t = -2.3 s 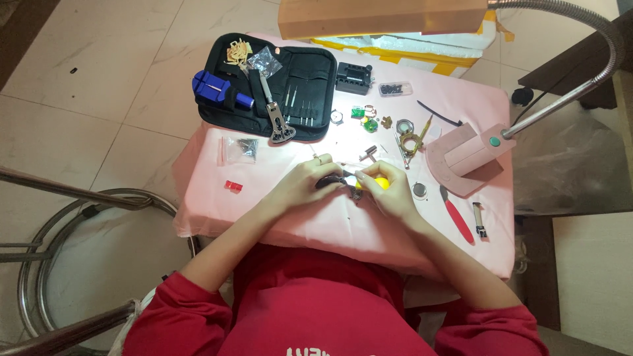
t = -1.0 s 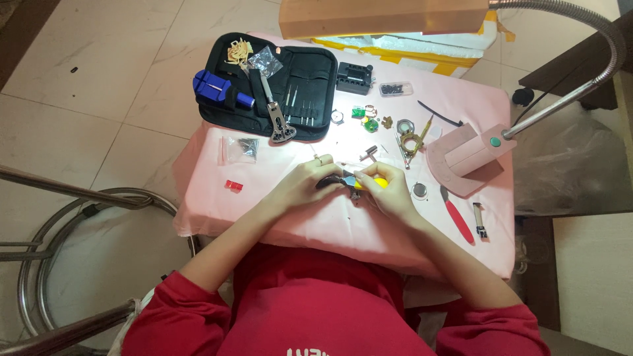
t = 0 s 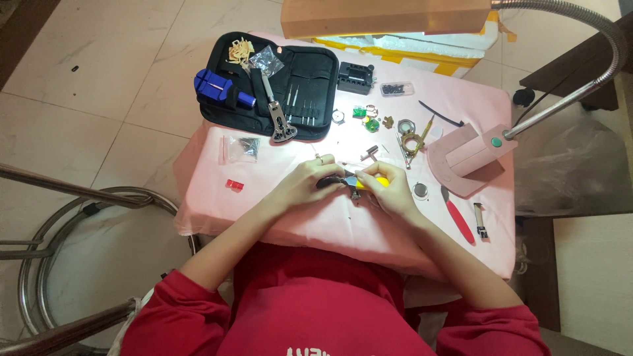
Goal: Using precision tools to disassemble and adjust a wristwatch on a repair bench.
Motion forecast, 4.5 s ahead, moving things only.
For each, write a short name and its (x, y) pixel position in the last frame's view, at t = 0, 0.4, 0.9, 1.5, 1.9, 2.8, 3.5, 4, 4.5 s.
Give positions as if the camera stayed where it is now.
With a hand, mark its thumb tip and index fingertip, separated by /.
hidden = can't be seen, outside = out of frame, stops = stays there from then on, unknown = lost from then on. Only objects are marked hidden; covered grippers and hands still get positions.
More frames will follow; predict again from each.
right hand: (359, 175)/(359, 175) (354, 175)/(353, 175) (349, 177)/(350, 175) (360, 170)/(359, 171) (361, 170)/(361, 170) (348, 179)/(351, 175) (351, 178)/(351, 182) stops

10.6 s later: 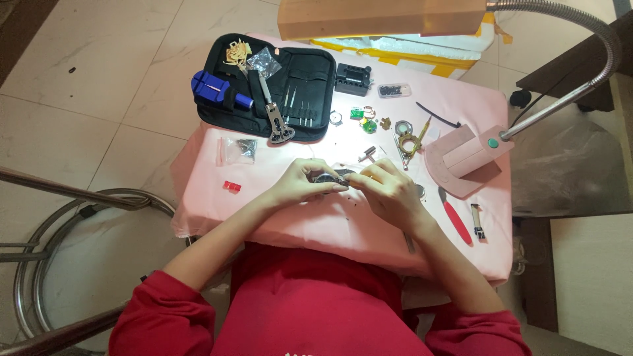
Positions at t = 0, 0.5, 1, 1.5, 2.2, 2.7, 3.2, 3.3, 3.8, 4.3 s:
metal-band wristwatch: (331, 177) (330, 179) (331, 178) (327, 176) (350, 180) (360, 158) (370, 145) stops
left hand: (340, 190)/(339, 179) (340, 194)/(340, 178) (341, 190)/(340, 177) (341, 186)/(339, 173) (362, 196)/(363, 176) (370, 170)/(371, 154) (370, 129)/(371, 138) (370, 130)/(370, 138) (371, 125)/(369, 134) (371, 122)/(369, 132)
right hand: (357, 181)/(347, 180) (355, 186)/(346, 182) (357, 184)/(349, 181) (362, 178)/(366, 153) (367, 188)/(374, 174) (382, 168)/(381, 159) (387, 152)/(388, 138) stops

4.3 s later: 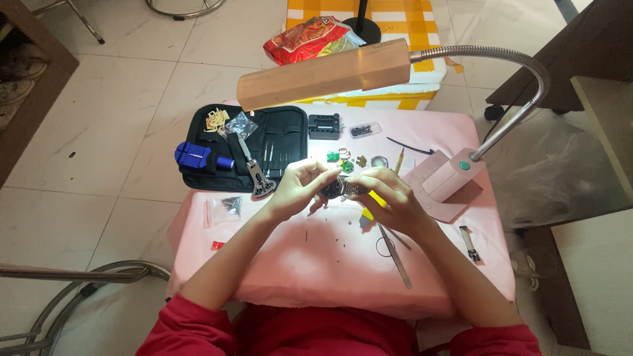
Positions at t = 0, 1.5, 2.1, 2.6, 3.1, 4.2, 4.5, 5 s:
metal-band wristwatch: (337, 188) (335, 186) (334, 187) (309, 210) (310, 213) (309, 217) stops
left hand: (335, 171)/(336, 179) (334, 165)/(341, 175) (334, 173)/(338, 177) (307, 227)/(311, 216) (309, 233)/(308, 209) stops
right hand: (354, 197)/(351, 182) (350, 193)/(349, 182) (348, 195)/(347, 184) (317, 225)/(314, 220) (319, 230)/(313, 226) stops

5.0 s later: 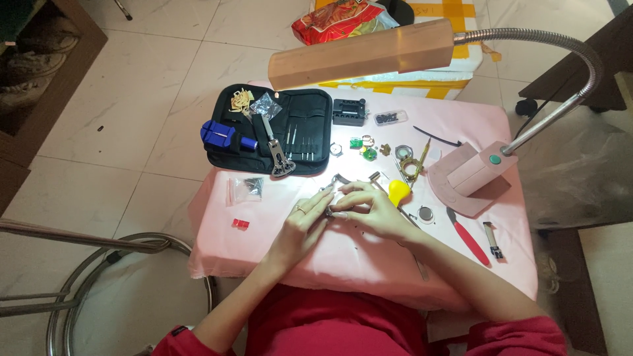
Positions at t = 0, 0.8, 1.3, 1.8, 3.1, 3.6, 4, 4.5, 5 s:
right hand: (338, 217)/(335, 208) (339, 216)/(336, 208) (340, 216)/(336, 212) (341, 214)/(334, 209) (340, 200)/(334, 201) (340, 201)/(333, 202) (340, 199)/(334, 200) (340, 201)/(336, 192) (343, 203)/(340, 190)

